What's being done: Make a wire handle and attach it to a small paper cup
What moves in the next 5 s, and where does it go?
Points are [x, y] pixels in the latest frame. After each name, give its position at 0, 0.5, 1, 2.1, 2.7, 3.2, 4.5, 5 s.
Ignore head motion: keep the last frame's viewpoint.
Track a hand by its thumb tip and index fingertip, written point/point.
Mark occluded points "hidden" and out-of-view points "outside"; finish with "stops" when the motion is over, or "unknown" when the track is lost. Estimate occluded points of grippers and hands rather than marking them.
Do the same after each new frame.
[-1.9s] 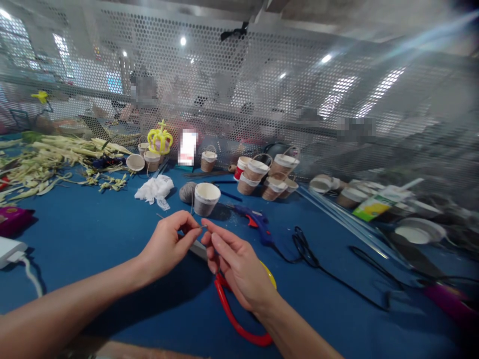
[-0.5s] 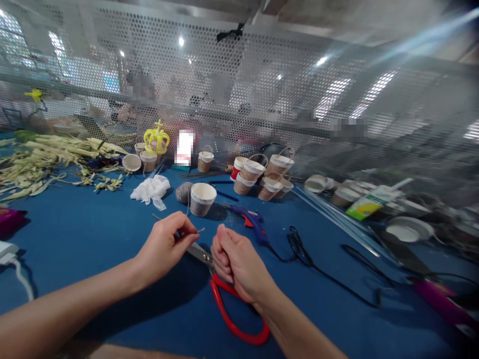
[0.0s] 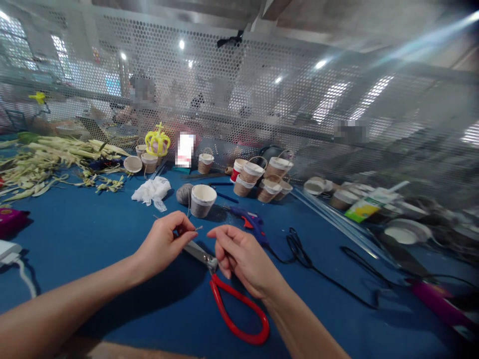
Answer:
short thin grey wire: [193, 230] [195, 233] [199, 236] [207, 246] stops
left hand: [196, 232]/[191, 236] [197, 234]/[193, 238] [199, 237]/[196, 241] [203, 247]/[202, 254] [200, 243]/[197, 253] [202, 245]/[200, 253] [211, 247]/[200, 261] [210, 248]/[203, 260]
right hand: [213, 230]/[208, 237] [268, 211]/[269, 251] [339, 243]/[307, 282] [207, 234]/[215, 259] [208, 233]/[216, 257] [210, 232]/[218, 255] [228, 220]/[214, 229] [212, 230]/[216, 246]

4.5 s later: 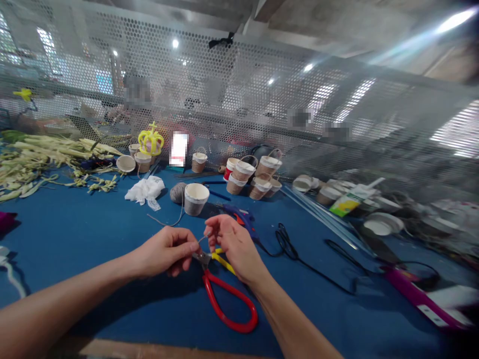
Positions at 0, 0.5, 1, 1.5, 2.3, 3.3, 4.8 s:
right hand: [219, 216]/[206, 225] [204, 226]/[208, 242] [217, 216]/[200, 232] [196, 234]/[202, 245] [200, 234]/[200, 241] [208, 223]/[204, 232] [201, 230]/[201, 237]

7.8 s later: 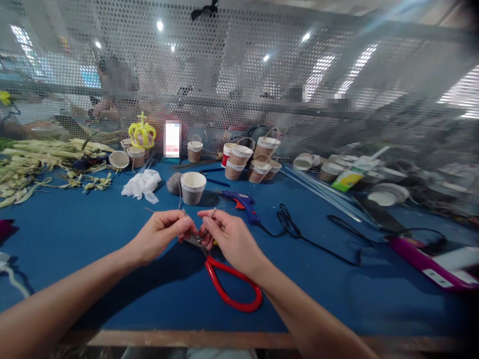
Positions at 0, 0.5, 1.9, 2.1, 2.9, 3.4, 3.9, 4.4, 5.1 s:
short thin grey wire: [198, 238] [198, 242] [197, 243] [198, 243] [198, 233] [199, 231] [199, 232] [199, 235] [197, 229]
left hand: [194, 220]/[195, 235] [190, 211]/[192, 225] [188, 213]/[186, 228] [188, 211]/[187, 222] [195, 221]/[191, 222] [196, 232]/[200, 235] [195, 233]/[201, 239] [199, 236]/[203, 242] [198, 234]/[198, 238]
right hand: [202, 217]/[196, 216] [204, 216]/[199, 218] [211, 206]/[210, 222] [212, 206]/[208, 223] [209, 208]/[210, 218] [205, 211]/[206, 220] [207, 210]/[206, 216] [206, 213]/[208, 220] [202, 216]/[202, 220]

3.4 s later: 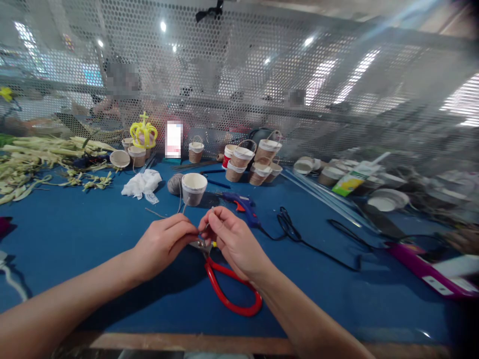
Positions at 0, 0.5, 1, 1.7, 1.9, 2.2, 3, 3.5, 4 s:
short thin grey wire: [200, 233] [200, 234] [200, 237] [198, 230] [197, 229] [194, 229] [192, 228] [185, 225] [193, 229]
left hand: [196, 234]/[200, 237] [196, 235]/[201, 241] [200, 238]/[203, 244] [199, 236]/[198, 240] [197, 232]/[197, 236] [195, 231]/[193, 237] [192, 228]/[192, 236] [187, 215]/[188, 200] [189, 208]/[184, 215]
right hand: [207, 213]/[207, 222] [209, 212]/[207, 218] [208, 215]/[209, 222] [203, 218]/[203, 222] [204, 216]/[205, 227] [200, 221]/[202, 232] [200, 222]/[200, 234] [206, 216]/[205, 222] [197, 222]/[199, 223]

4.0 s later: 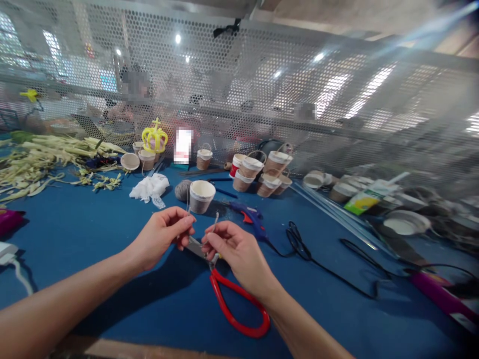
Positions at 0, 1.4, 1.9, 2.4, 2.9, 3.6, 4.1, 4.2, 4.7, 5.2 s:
short thin grey wire: [201, 239] [204, 248] [204, 247] [219, 237] [210, 266] [215, 243] [206, 239] [205, 239] [213, 198] [205, 169]
left hand: [198, 217]/[192, 223] [201, 227]/[197, 231] [202, 227]/[198, 230] [199, 233]/[200, 215] [198, 236]/[199, 238] [209, 245]/[206, 247] [198, 221]/[197, 223] [200, 222]/[198, 223] [205, 201]/[203, 205] [201, 180]/[196, 181]
right hand: [206, 232]/[207, 233] [214, 229]/[209, 228] [214, 229]/[210, 229] [214, 233]/[205, 230] [208, 244]/[202, 250] [213, 226]/[215, 230] [228, 226]/[223, 212] [223, 231]/[212, 219] [222, 204]/[218, 207] [210, 177]/[209, 181]

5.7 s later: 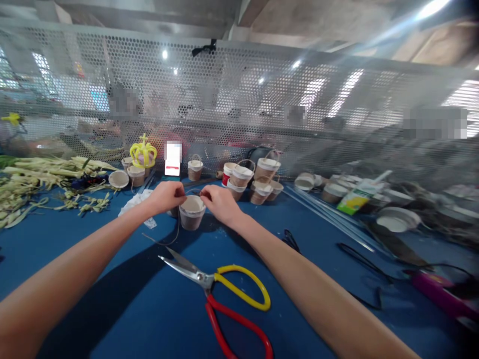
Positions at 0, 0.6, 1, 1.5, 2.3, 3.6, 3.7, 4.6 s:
short thin grey wire: [192, 188] [193, 189] [193, 188] [191, 188] [199, 193] [203, 230] [204, 232] [210, 242]
left hand: [185, 198]/[182, 199] [182, 199]/[183, 199] [181, 198]/[182, 198] [181, 198]/[182, 199] [194, 201]/[193, 207] [190, 258]/[185, 254] [188, 259]/[183, 257] [210, 227]/[198, 251]
right hand: [203, 197]/[200, 198] [205, 198]/[201, 199] [197, 198]/[200, 195] [199, 199]/[197, 194] [204, 194]/[196, 190] [193, 228]/[193, 241] [190, 231]/[194, 246] [210, 234]/[206, 255]

